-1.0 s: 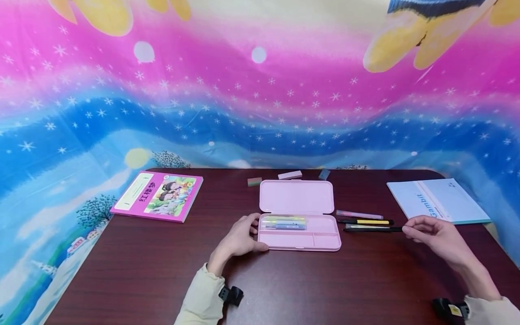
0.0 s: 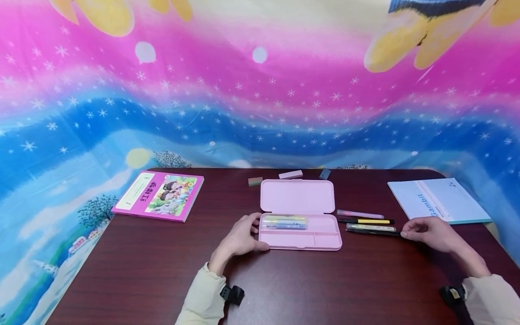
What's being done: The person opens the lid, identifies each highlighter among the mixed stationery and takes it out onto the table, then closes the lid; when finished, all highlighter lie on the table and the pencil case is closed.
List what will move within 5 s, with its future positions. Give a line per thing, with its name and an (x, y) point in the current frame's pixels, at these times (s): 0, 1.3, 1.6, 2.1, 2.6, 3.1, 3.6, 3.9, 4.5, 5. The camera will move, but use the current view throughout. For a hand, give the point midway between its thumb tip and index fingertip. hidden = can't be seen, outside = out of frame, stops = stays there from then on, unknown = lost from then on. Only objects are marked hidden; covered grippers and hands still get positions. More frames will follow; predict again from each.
right hand: (398, 234) (374, 207) (347, 206) (321, 204) (301, 212) (298, 224) (299, 230) (300, 231) (300, 230) (299, 224)

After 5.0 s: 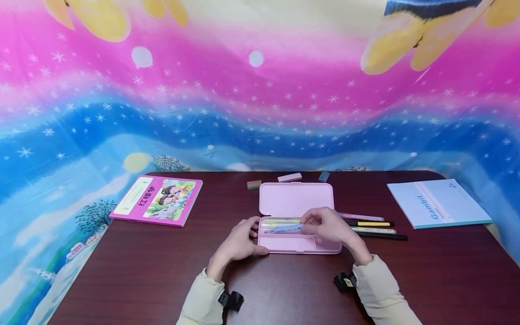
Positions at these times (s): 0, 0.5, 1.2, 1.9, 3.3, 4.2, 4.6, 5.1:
blue highlighter: (289, 227) (291, 224) (309, 213) (346, 204) (377, 237) stops
right hand: (298, 227) (302, 219) (321, 206) (363, 201) (400, 234) (395, 244) (398, 237) (387, 215)

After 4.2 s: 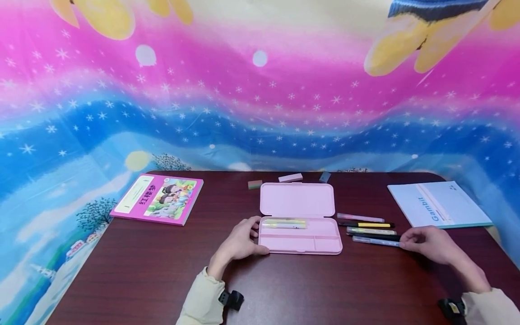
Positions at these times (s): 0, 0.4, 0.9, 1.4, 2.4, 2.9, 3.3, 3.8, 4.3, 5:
right hand: (396, 245) (399, 238) (388, 216) (344, 221) (293, 216) (295, 224) (296, 226) (297, 234) stops

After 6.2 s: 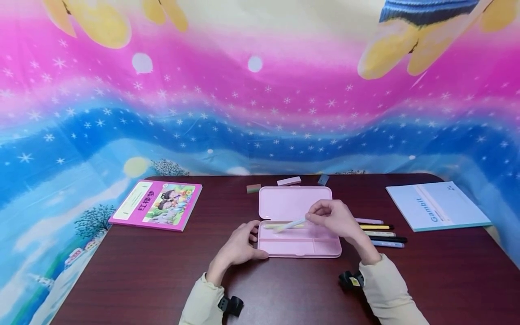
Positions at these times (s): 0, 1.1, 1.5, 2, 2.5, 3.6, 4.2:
white and yellow highlighter: (292, 225) (347, 219) (365, 226) (374, 241) (380, 248) stops
right hand: (304, 216) (363, 211) (383, 218) (392, 232) (399, 249) (385, 227) (326, 224)

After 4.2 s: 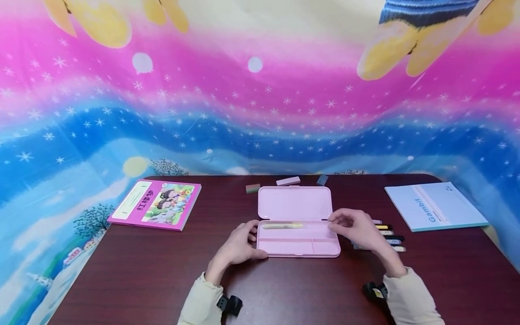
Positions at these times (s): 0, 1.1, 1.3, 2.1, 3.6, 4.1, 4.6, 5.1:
pale yellow highlighter: (283, 226) (283, 226) (283, 229) (289, 226) (346, 223) (373, 239) (378, 246) (379, 250)
right hand: (325, 224) (298, 227) (297, 229) (302, 227) (365, 220) (393, 237) (400, 243) (401, 251)

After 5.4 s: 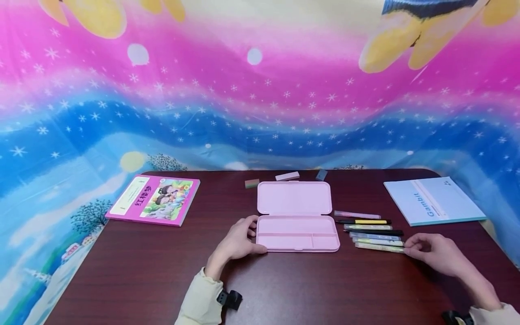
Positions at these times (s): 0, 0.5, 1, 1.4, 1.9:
right hand: (400, 250) (398, 213) (337, 191) (323, 187) (330, 202)

